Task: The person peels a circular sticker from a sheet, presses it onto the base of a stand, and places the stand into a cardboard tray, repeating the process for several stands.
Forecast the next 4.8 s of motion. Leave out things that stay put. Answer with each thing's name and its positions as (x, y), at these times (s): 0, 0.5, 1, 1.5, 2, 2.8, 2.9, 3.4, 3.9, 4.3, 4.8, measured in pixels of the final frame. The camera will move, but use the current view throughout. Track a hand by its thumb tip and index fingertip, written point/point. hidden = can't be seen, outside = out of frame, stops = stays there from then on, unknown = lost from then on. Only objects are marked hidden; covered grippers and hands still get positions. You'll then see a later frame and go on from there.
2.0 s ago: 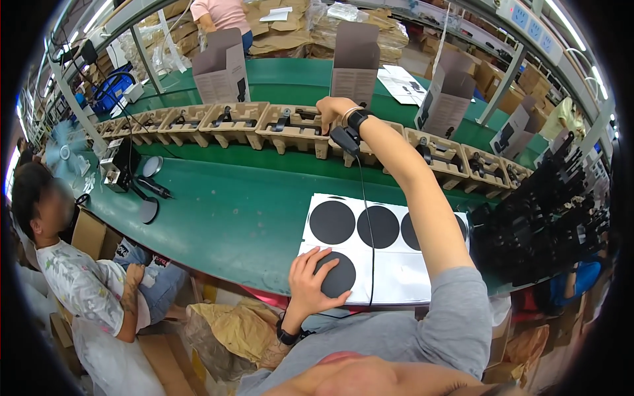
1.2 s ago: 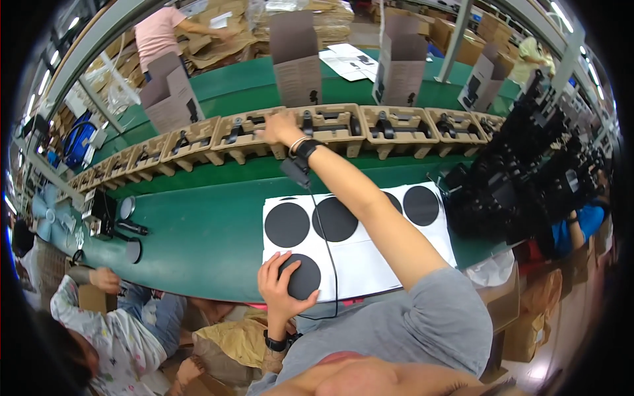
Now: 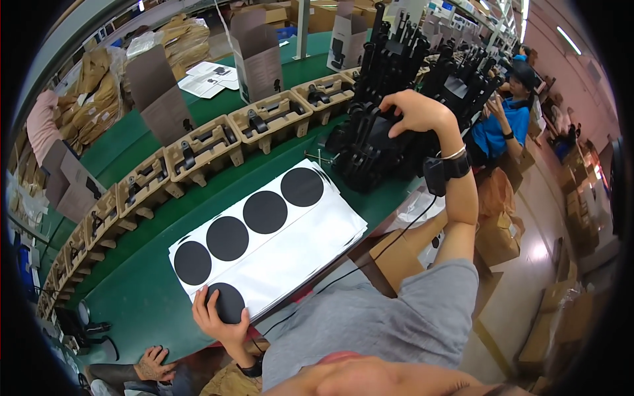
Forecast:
black stand with round base: (382, 133) (366, 129) (377, 73) (248, 111) (125, 149) (134, 161) (129, 170) (123, 154) (134, 166) stops
left hand: (244, 308)/(217, 294) (243, 307)/(216, 293) (246, 308)/(218, 293) (268, 285)/(241, 273) (280, 269)/(253, 258) (277, 273)/(252, 262) (277, 271)/(251, 260) (269, 255)/(240, 240) (270, 256)/(243, 243) (259, 293)/(233, 280) (245, 309)/(224, 295)
right hand: (388, 133)/(382, 109) (378, 153)/(373, 126) (392, 94)/(371, 48) (275, 116)/(229, 90) (127, 143)/(133, 128) (153, 151)/(158, 146) (152, 152)/(154, 148) (149, 137)/(151, 128) (168, 120)/(155, 110) (355, 48)/(319, 40) (391, 122)/(384, 104)

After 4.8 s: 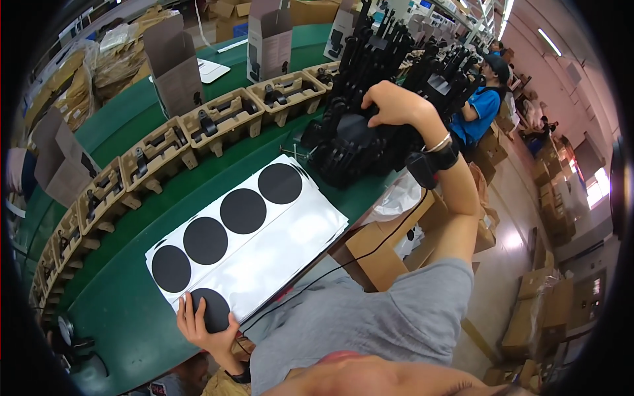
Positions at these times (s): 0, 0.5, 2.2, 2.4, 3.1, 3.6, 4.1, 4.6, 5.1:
black stand with round base: (355, 129) (343, 120) (306, 80) (197, 103) (97, 177) (94, 166) hidden hidden hidden
left hand: (225, 316)/(203, 302) (225, 316)/(204, 302) (250, 298)/(226, 286) (245, 290)/(224, 279) (254, 276)/(232, 268) (241, 260)/(219, 251) (210, 220)/(185, 210) (205, 252)/(170, 266) (183, 266)/(171, 272)
right hand: (373, 122)/(366, 104) (357, 143)/(356, 115) (317, 56)/(297, 46) (193, 92)/(179, 89) (102, 171)/(105, 167) (116, 181)/(111, 167) (202, 254)/(190, 270) (144, 185)/(137, 186) (140, 214)/(133, 217)

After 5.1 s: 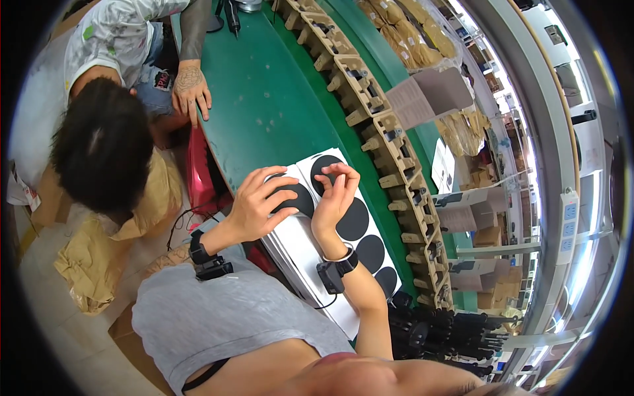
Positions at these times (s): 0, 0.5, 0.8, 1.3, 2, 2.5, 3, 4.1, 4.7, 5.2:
black circular sticker: (294, 201) (297, 192) (291, 180) (286, 175) (284, 159) (278, 147) (277, 144) (269, 129) (264, 122) (262, 119)
left hand: (293, 210)/(289, 197) (291, 189)/(295, 182) (292, 182)/(297, 175) (289, 183)/(294, 175) (289, 169)/(290, 159) (285, 158)/(284, 147) (282, 154)/(282, 144) (268, 147)/(272, 134) (273, 153)/(273, 135) (270, 147)/(270, 131)
right hand: (342, 176)/(338, 166) (303, 191)/(308, 187) (304, 177)/(304, 170) (305, 166)/(309, 155) (308, 169)/(320, 156) (281, 178)/(292, 165) (279, 182)/(288, 174) (278, 158)/(293, 154) (273, 149)/(299, 140) (270, 145)/(293, 133)

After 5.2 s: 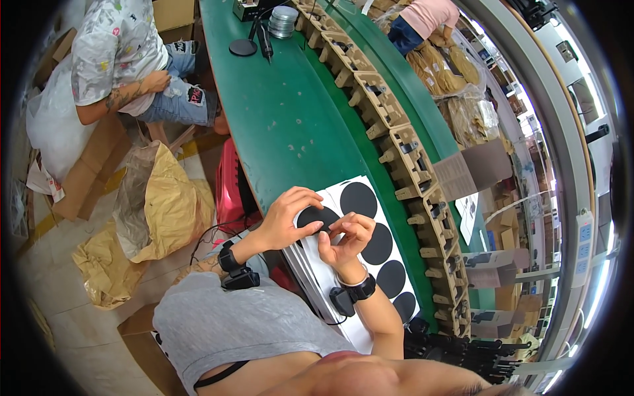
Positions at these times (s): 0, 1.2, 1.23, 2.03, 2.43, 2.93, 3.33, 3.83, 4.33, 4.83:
black circular sticker: (318, 220) (312, 205) (311, 205) (308, 197) (307, 193) (305, 190) (305, 191) (303, 194) (301, 192) (297, 190)
left hand: (318, 227)/(318, 209) (315, 210)/(317, 202) (314, 209)/(317, 201) (309, 198)/(312, 193) (308, 195)/(311, 191) (307, 194)/(309, 189) (304, 202)/(308, 190) (298, 215)/(310, 197) stops
right hand: (320, 228)/(345, 223) (312, 220)/(332, 210) (311, 220)/(331, 210) (308, 213)/(326, 202) (359, 198)/(356, 184) (379, 181)/(359, 177) (357, 186)/(349, 175) (317, 194)/(321, 177) (308, 198)/(315, 173) (291, 199)/(304, 168)

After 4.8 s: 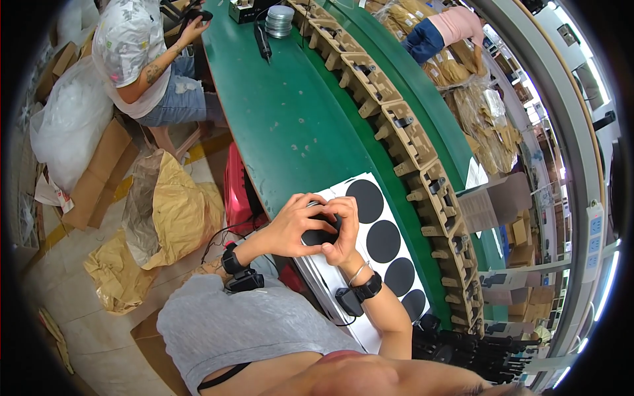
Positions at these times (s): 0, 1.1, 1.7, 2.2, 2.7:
black circular sticker: (321, 230) (309, 226) (306, 221) (308, 215) hidden
left hand: (325, 249)/(329, 233) (312, 237)/(323, 219) (307, 232)/(320, 218) (310, 232)/(322, 211) (312, 228)/(323, 208)
right hand: (317, 245)/(327, 208) (287, 234)/(300, 197) (286, 219)/(297, 191) (288, 209)/(298, 186) (291, 193)/(302, 176)

